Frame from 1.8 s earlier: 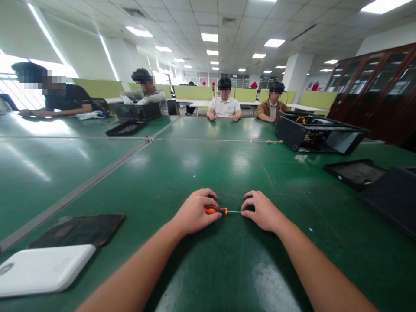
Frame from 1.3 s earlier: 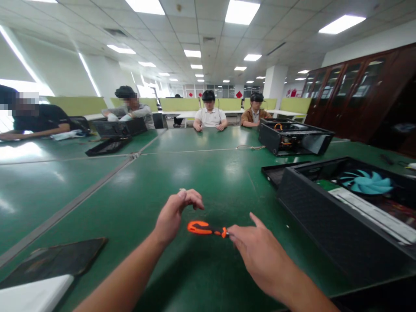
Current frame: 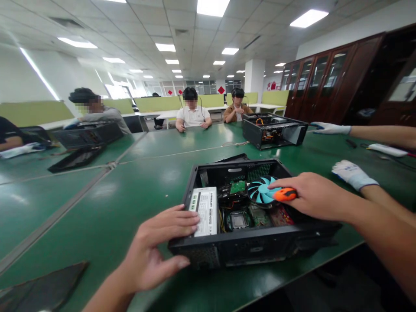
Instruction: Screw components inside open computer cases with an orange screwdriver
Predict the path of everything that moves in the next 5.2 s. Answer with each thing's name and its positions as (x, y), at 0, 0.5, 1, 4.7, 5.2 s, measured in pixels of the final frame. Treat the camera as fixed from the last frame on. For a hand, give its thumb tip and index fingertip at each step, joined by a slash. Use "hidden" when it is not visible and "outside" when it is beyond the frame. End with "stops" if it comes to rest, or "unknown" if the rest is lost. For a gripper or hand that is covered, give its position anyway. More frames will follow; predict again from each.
orange and black screwdriver: (286, 194) (335, 190) (324, 197) (227, 198) (211, 207)
teal CPU cooler fan: (263, 191) (254, 204) (245, 218) (203, 212) (203, 212)
right hand: (287, 198)/(277, 200) (312, 188)/(311, 184) (309, 196)/(294, 190) (226, 202)/(223, 200) unknown

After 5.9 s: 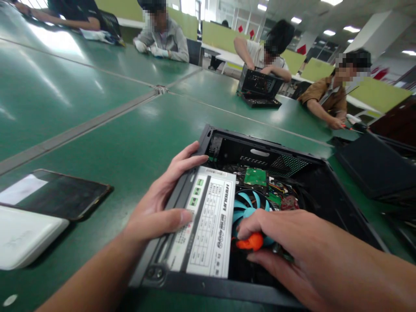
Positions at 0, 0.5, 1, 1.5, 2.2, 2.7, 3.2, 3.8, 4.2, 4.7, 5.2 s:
orange and black screwdriver: (250, 242) (257, 250) (251, 169) (250, 166) (393, 303) (248, 214) (94, 148) (254, 220) (254, 214) (243, 223) (265, 215)
black computer case with white-labelled power supply: (254, 221) (261, 227) (282, 239) (306, 267) outside (109, 167) hidden hidden hidden hidden hidden
left hand: (194, 221)/(206, 161) (193, 217)/(205, 160) (190, 214)/(203, 161) (187, 205)/(202, 159) (274, 239)/(271, 217) (209, 159)/(208, 151) (24, 63)/(23, 64) (228, 197)/(230, 184) (247, 232)/(250, 213) (244, 231)/(248, 216) (243, 227)/(247, 215)
right hand: (255, 258)/(246, 255) (271, 265)/(262, 256) (251, 174)/(246, 167) (251, 168)/(244, 160) (363, 242)/(331, 206) (233, 172)/(240, 159) (39, 104)/(57, 110) (244, 190)/(238, 186) (263, 226)/(255, 207) (240, 231)/(238, 224) (258, 222)/(260, 214)

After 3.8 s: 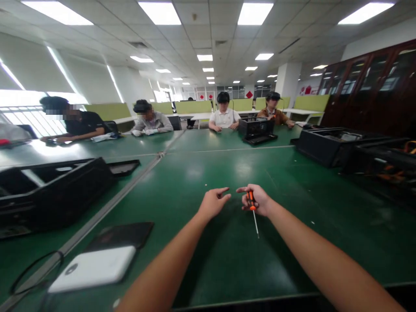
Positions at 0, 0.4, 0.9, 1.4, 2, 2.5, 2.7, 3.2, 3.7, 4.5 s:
orange and black screwdriver: (253, 207) (245, 196) (243, 205) (252, 194) (248, 201) stops
left hand: (230, 196)/(229, 190) (245, 206)/(245, 199) (243, 207)/(244, 200) (243, 206)/(243, 200) (242, 206)/(243, 200) (243, 209)/(244, 202) (241, 209)/(245, 202) (242, 209)/(246, 202) (237, 204)/(238, 193) (237, 203)/(232, 190)
right hand: (238, 189)/(235, 190) (250, 197)/(245, 193) (243, 211)/(240, 208) (250, 200)/(250, 196) (248, 207)/(245, 204) stops

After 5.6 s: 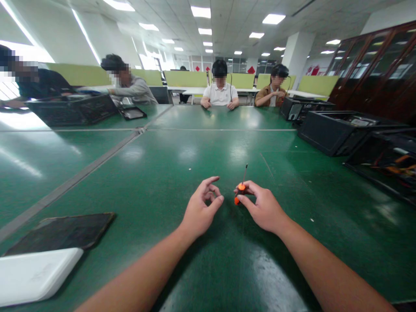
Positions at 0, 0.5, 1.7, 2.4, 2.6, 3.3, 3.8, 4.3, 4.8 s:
orange and black screwdriver: (241, 189) (240, 194) (242, 192) (231, 201) (228, 199) (228, 202) (229, 202) (228, 202) (225, 200)
left hand: (223, 197)/(219, 179) (223, 198)/(220, 180) (231, 205)/(231, 194) (235, 208)/(235, 208) (234, 206)/(233, 206) (234, 207)/(233, 204) (234, 211)/(232, 208) (234, 209)/(230, 207) (233, 209)/(228, 211)
right hand: (239, 198)/(235, 193) (238, 200)/(237, 196) (239, 198)/(238, 193) (237, 203)/(230, 193) (237, 208)/(228, 198) (231, 225)/(225, 208) (231, 225)/(225, 208) (231, 226)/(225, 207) (231, 225)/(225, 203)

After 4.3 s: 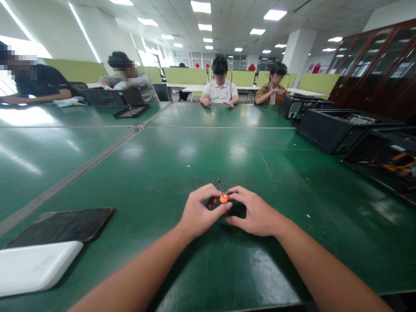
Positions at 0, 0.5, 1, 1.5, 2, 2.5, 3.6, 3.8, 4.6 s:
orange and black screwdriver: (224, 198) (222, 196) (220, 196) (222, 197) (221, 196) (213, 189) (213, 193) (216, 197) (220, 199)
left hand: (231, 205)/(226, 203) (229, 205)/(225, 206) (228, 202)/(225, 204) (229, 204)/(226, 205) (228, 203)/(223, 208) (223, 195)/(222, 196) (222, 197)/(222, 195) (225, 201)/(226, 200) (230, 205)/(230, 202)

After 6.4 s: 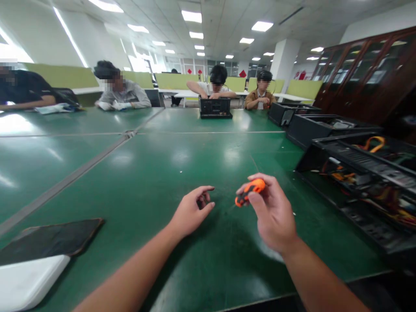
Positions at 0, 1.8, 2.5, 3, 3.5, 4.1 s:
orange and black screwdriver: (248, 193) hidden (359, 230) (250, 196) (299, 166) (317, 167)
black computer case with orange cables and red card: (364, 186) (273, 195) (241, 192) (231, 188) (233, 183) (238, 183)
small black CPU cooler with metal heatsink: hidden (280, 174) (280, 174) (231, 176) (221, 189) (224, 189)
left hand: (212, 204)/(213, 191) (187, 186)/(175, 157) (191, 196)/(192, 171) (226, 183)/(235, 172) (220, 198)/(236, 179) (218, 200)/(224, 187)
right hand: (252, 200)/(250, 187) (375, 296)/(367, 273) (332, 217)/(326, 204) (245, 203)/(248, 200) (280, 172)/(278, 170) (295, 174)/(287, 171)

